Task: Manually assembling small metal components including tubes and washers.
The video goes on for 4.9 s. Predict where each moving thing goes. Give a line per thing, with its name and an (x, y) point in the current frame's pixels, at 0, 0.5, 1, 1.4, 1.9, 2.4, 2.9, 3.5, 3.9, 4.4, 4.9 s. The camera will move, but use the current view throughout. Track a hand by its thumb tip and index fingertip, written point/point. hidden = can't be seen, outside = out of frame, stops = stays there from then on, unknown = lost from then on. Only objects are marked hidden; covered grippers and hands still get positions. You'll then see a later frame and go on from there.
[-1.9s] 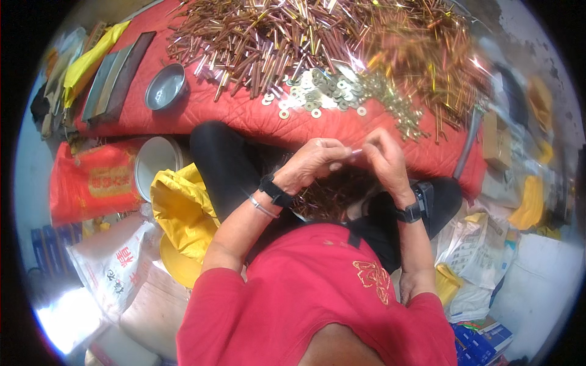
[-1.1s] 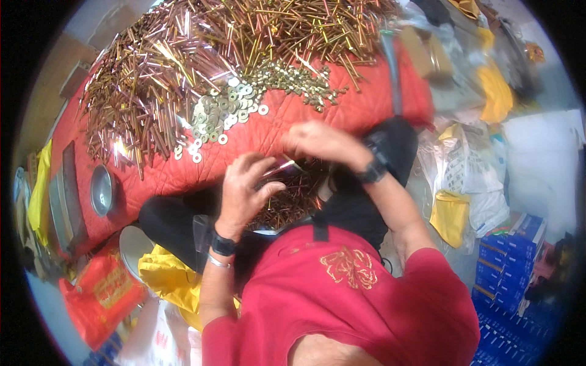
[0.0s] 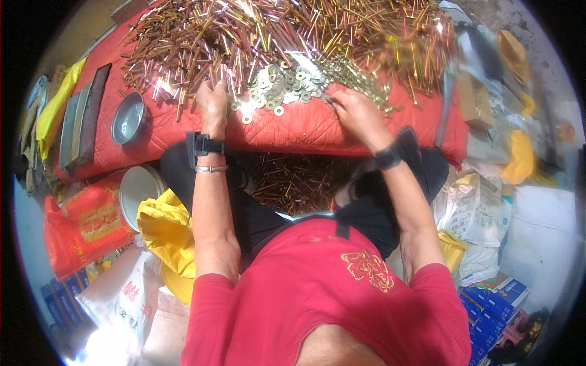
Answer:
copper-colored metal tube: hidden (269, 101) (311, 108) (310, 113) (310, 122) (297, 129) (312, 137) (322, 138) stops
copper-colored metal tube: hidden hidden (283, 102) (278, 98) (286, 110) (284, 108) (303, 116) (306, 125) stops
long brass-colored bolt: hidden hidden (332, 102) (325, 119) (316, 130) (292, 139) (303, 145) hidden hidden hidden hidden
left hand: (225, 81)/(220, 85) (258, 88)/(265, 83) (297, 109)/(304, 116) (288, 100)/(292, 100) (296, 108)/(307, 110) (298, 113)/(308, 120) (318, 127)/(322, 136) (322, 135)/(324, 144) (320, 128)/(321, 139) stops
right hand: (334, 104)/(334, 100) (330, 95)/(329, 94) (342, 108)/(337, 101) (336, 127)/(329, 120) (322, 87)/(320, 85) (347, 91)/(350, 85) (337, 116)/(335, 115) (338, 116)/(341, 120) (335, 117)/(341, 122) (332, 121)/(338, 126) (330, 126)/(336, 126)

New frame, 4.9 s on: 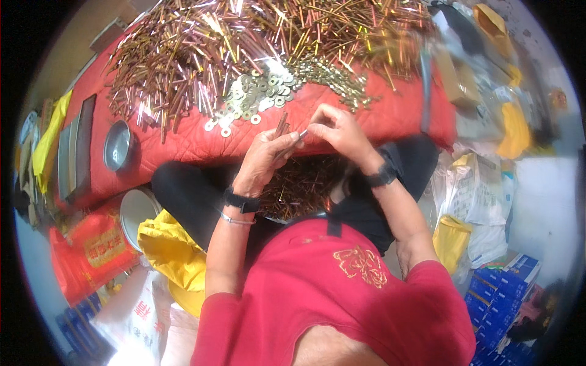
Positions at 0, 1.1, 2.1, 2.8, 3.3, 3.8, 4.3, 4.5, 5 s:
copper-colored metal tube: hidden (277, 119) (260, 130) (277, 128) (305, 148) (278, 116) (276, 127) (284, 134) (298, 133)
copper-colored metal tube: (281, 125) hidden (247, 114) (265, 115) (292, 134) (246, 120) (257, 117) (266, 119) (276, 125)
long brass-colored bolt: hidden hidden (312, 101) (315, 105) (316, 146) (290, 120) (275, 140) (280, 148) (283, 147)
left hand: (295, 133)/(299, 143) (288, 127)/(293, 133) (259, 115)/(267, 111) (274, 116)/(289, 118) (298, 146)/(301, 155) (253, 109)/(266, 103) (271, 113)/(288, 115) (281, 118)/(298, 121) (294, 129)/(307, 136)
right hand: (307, 127)/(313, 126) (378, 72)/(384, 70) (319, 105)/(319, 102) (320, 106)/(315, 100) (324, 148)/(311, 145) (301, 121)/(298, 122) (342, 100)/(339, 96) (337, 96)/(336, 91) (318, 115)/(309, 110)

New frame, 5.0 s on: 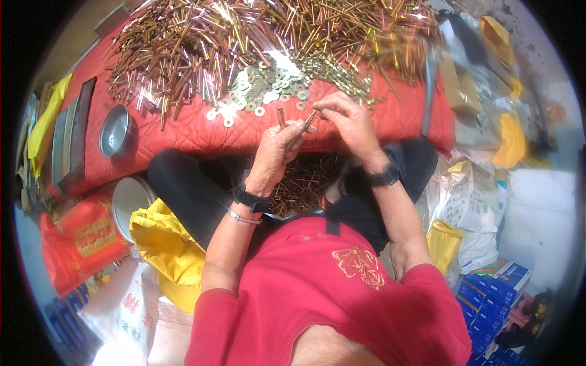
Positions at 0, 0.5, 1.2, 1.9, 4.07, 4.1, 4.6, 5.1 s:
copper-colored metal tube: (303, 127) (300, 132) (316, 135) (310, 145) (276, 149) (279, 146) (285, 153) (291, 148)
copper-colored metal tube: (281, 118) (282, 114) (297, 120) (295, 125) (257, 121) (257, 119) (269, 126) (275, 124)
long brass-colored bolt: (287, 141) (292, 140) (295, 147) (298, 154) hidden hidden hidden hidden
left hand: (300, 123)/(312, 132) (300, 120)/(312, 133) (314, 132)/(319, 148) (310, 133)/(316, 151) (279, 128)/(287, 142) (279, 127)/(287, 141) (290, 136)/(295, 151) (296, 134)/(301, 150)
right hand: (324, 111)/(315, 106) (329, 112)/(324, 90) (332, 120)/(318, 102) (336, 127)/(334, 125) (307, 114)/(309, 116) (306, 114)/(307, 116) (305, 127)/(310, 122) (313, 122)/(320, 121)

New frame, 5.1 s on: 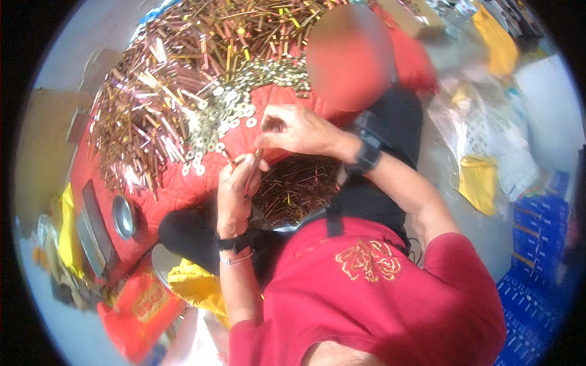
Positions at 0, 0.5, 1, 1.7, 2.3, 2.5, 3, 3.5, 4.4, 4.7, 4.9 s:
copper-colored metal tube: (253, 171) (262, 159) hidden hidden hidden hidden hidden hidden hidden hidden hidden
copper-colored metal tube: (228, 157) (236, 153) (260, 142) (256, 142) (232, 160) (232, 155) (218, 149) (240, 141) (234, 150) (243, 142) (254, 138)
long brass-colored bolt: hidden hidden hidden (287, 57) (266, 127) (277, 128) (282, 130) (267, 129) (233, 147) (242, 135) hidden
left hand: (251, 156)/(265, 168) (258, 153)/(272, 165) (264, 147)/(267, 139) (256, 134)/(254, 120) (220, 151)/(233, 142) (223, 150)/(236, 142) (226, 148)/(225, 141) (230, 144)/(231, 135) (229, 146)/(239, 138) (240, 145)/(249, 139) (251, 142)/(258, 136)
right hand: (259, 138)/(269, 131) (265, 131)/(277, 129) (305, 49)/(315, 45) (297, 85)/(298, 84) (274, 126)/(271, 123) (284, 125)/(280, 123) (287, 123)/(287, 123) (275, 131)/(268, 126) (289, 82)/(290, 77) (284, 84)/(283, 79) (268, 116)/(264, 115)

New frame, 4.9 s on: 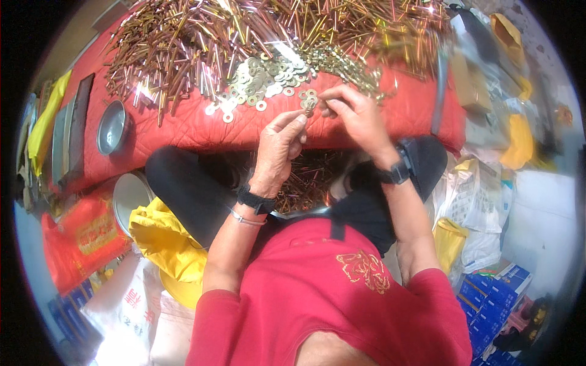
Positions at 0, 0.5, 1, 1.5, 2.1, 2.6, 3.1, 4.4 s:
copper-colored metal tube: (304, 115) (317, 124) (318, 130) (318, 130) (319, 133) (318, 131) (314, 132) hidden
left hand: (301, 118)/(307, 115) (310, 129)/(316, 124) (312, 131)/(318, 133) (314, 131)/(318, 132) (314, 134)/(316, 136) (313, 133)/(316, 135) (313, 133)/(315, 135) (205, 81)/(196, 76)
right hand: (329, 104)/(324, 100) (336, 112)/(328, 107) (332, 120)/(333, 121) (326, 112)/(320, 92) (325, 116)/(320, 94) (324, 124)/(320, 97) (326, 119)/(323, 94) (368, 59)/(366, 58)

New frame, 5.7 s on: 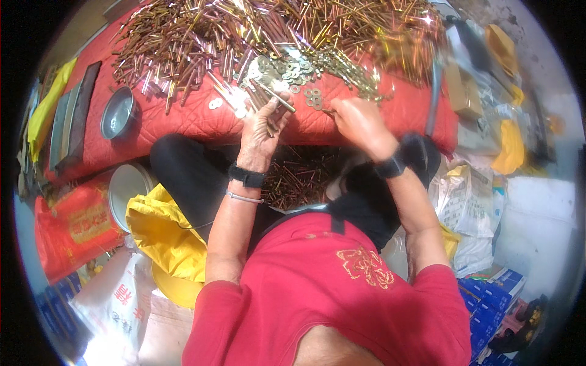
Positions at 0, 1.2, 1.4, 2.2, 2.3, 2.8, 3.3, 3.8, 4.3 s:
copper-colored metal tube: (277, 97) (288, 102) (299, 105) (286, 115) (286, 117) (308, 125) (317, 125) stops
bunch of copper-colored tubes: (259, 102) (265, 105) (267, 102) (267, 101) (267, 103) (292, 108) stops
long brass-colored bolt: (328, 112) (317, 111) (317, 112) (283, 127) (282, 130) (297, 136) hidden hidden hidden
left hand: (273, 98)/(274, 92) (280, 100)/(280, 94) (287, 102)/(286, 96) (280, 101)/(289, 105) (282, 102)/(291, 108) (306, 115)/(311, 125) (311, 120)/(313, 130) stops
right hand: (338, 111)/(337, 110) (328, 114)/(322, 108) (326, 113)/(320, 106) (349, 86)/(354, 81) (348, 84)/(351, 80) (331, 108)/(326, 102) (333, 110)/(331, 114) (328, 110)/(331, 120) (326, 105)/(330, 110)

